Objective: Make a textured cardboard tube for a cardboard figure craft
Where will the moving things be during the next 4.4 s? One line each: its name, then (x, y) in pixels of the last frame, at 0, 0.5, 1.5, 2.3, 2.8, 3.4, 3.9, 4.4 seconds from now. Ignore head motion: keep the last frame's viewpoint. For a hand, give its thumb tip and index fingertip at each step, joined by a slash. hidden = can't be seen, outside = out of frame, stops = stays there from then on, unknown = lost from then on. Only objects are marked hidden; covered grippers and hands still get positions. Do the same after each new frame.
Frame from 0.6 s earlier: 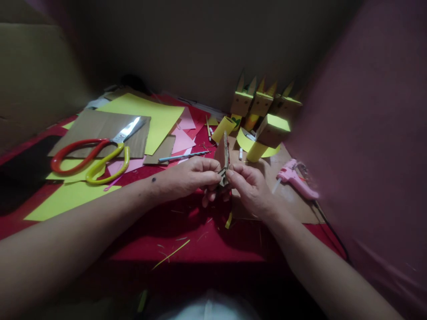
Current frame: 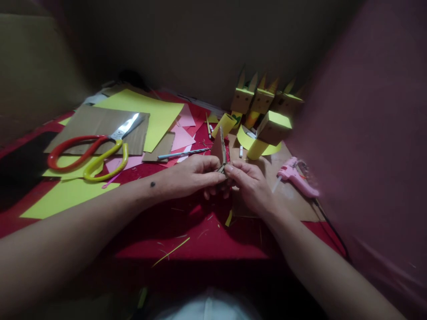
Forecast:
light blue pen: (183, 154) (183, 154) (183, 154) (179, 162) hidden hidden hidden hidden
left hand: (232, 178)/(226, 184) (224, 178)/(220, 182) (226, 182)/(221, 184) (213, 176)/(211, 181) (215, 176)/(212, 181) (212, 177)/(209, 184) (213, 179)/(214, 187) unknown
right hand: (223, 167)/(229, 181) (227, 163)/(227, 181) (219, 170)/(224, 181) (216, 168)/(224, 182) (216, 168)/(224, 179) (211, 173)/(224, 182) (214, 174)/(221, 183) (216, 174)/(220, 182)

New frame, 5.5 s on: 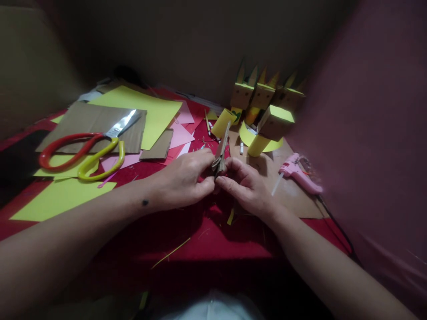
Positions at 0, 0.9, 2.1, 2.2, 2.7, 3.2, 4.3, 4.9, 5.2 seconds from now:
left hand: (213, 179)/(213, 180) (219, 173)/(211, 178) (225, 168)/(212, 179) (225, 168)/(213, 179) (223, 167)/(215, 179) (223, 173)/(212, 182) (220, 174)/(210, 182) (222, 175)/(217, 181) (222, 174)/(218, 171)
right hand: (217, 178)/(224, 180) (219, 179)/(223, 169) (219, 179)/(223, 171) (219, 179)/(223, 171) (219, 179)/(223, 171) (223, 176)/(224, 171) (223, 177)/(225, 172) (229, 175)/(226, 178) (230, 172)/(229, 177)

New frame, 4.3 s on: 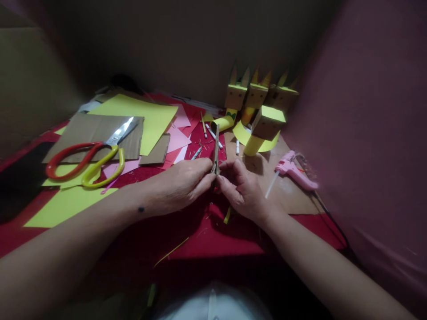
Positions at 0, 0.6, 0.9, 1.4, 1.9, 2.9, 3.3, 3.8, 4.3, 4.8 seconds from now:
left hand: (214, 176)/(205, 184) (216, 177)/(212, 183) (216, 176)/(212, 174) stops
right hand: (217, 179)/(219, 174) (222, 177)/(220, 180) (223, 174)/(223, 179) stops

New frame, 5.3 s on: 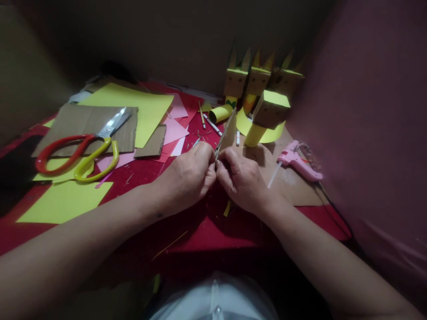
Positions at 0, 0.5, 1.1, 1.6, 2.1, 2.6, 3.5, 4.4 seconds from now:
brown corrugated cardboard piece: (226, 139) (216, 143) stops
left hand: (211, 166)/(213, 169) (211, 164)/(211, 168) (211, 163)/(210, 170) (214, 163)/(213, 168) (215, 165)/(213, 167) (213, 163)/(210, 168) (215, 171)/(216, 166) (217, 165)/(212, 155)

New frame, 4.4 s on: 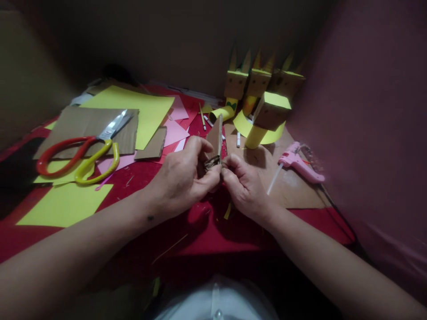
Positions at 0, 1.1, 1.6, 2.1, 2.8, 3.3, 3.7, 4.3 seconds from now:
brown corrugated cardboard piece: (216, 144) (219, 140) (219, 136) (218, 138) (222, 137) (212, 133) (214, 134) (217, 145)
left hand: (218, 167)/(213, 157) (215, 167)/(208, 173) (212, 169)/(205, 174) (212, 169)/(207, 173) (211, 172)/(214, 173) (213, 167)/(213, 171) stops
right hand: (222, 169)/(223, 177) (218, 171)/(226, 179) (214, 174)/(221, 188) (216, 171)/(218, 186) (220, 171)/(220, 183) (221, 169)/(224, 183) (222, 166)/(226, 177) (222, 165)/(223, 177)

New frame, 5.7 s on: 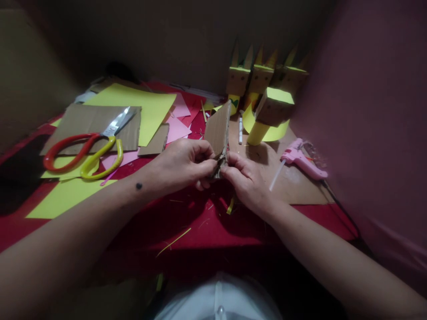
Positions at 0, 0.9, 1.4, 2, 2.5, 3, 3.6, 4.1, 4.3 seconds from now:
brown corrugated cardboard piece: (218, 138) (220, 138) (218, 144) (218, 145) (218, 147) (220, 146) (210, 142) (209, 137) (209, 138)
left hand: (217, 165)/(217, 170) (215, 178)/(212, 172) (217, 172)/(215, 175) (221, 168)/(215, 170) (223, 173)/(211, 172) (217, 170)/(213, 167) (214, 166)/(218, 152) (215, 164)/(219, 157) (214, 165)/(214, 164)
right hand: (222, 167)/(218, 172) (218, 171)/(221, 175) (215, 171)/(214, 171) (221, 164)/(222, 166) (223, 167)/(228, 175) (221, 171)/(226, 175) (218, 172)/(217, 175) (221, 169)/(221, 174) (221, 170)/(222, 175)

